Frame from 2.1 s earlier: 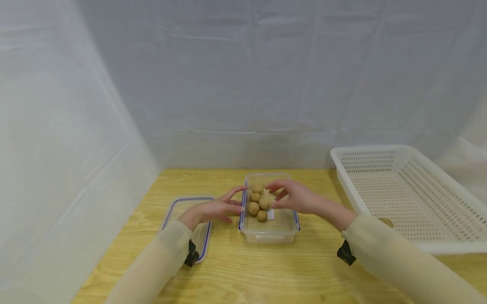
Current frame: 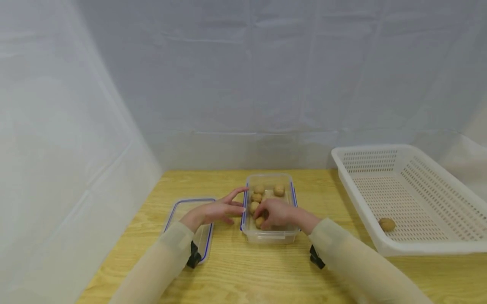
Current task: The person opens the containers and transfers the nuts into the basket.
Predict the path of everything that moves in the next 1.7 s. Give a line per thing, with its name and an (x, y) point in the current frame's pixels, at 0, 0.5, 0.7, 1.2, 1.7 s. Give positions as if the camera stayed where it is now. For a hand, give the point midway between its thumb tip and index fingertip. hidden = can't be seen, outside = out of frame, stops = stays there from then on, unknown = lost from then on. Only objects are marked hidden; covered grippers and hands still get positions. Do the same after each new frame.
small walnut: (260, 223) (260, 221) (260, 218) (267, 205) (280, 197)
right hand: (252, 221) (250, 220) (251, 218) (258, 205) (270, 197)

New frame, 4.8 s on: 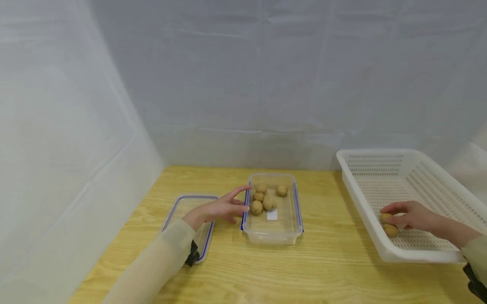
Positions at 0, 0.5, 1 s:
right hand: (372, 214) (376, 213) (383, 203)

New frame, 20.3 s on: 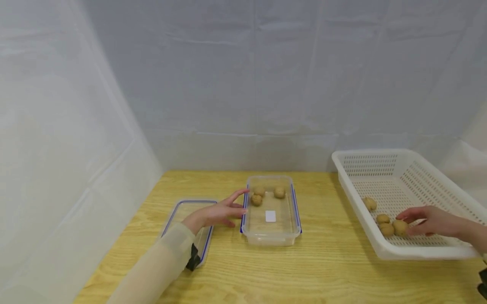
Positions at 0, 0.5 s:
right hand: (389, 223) (390, 203)

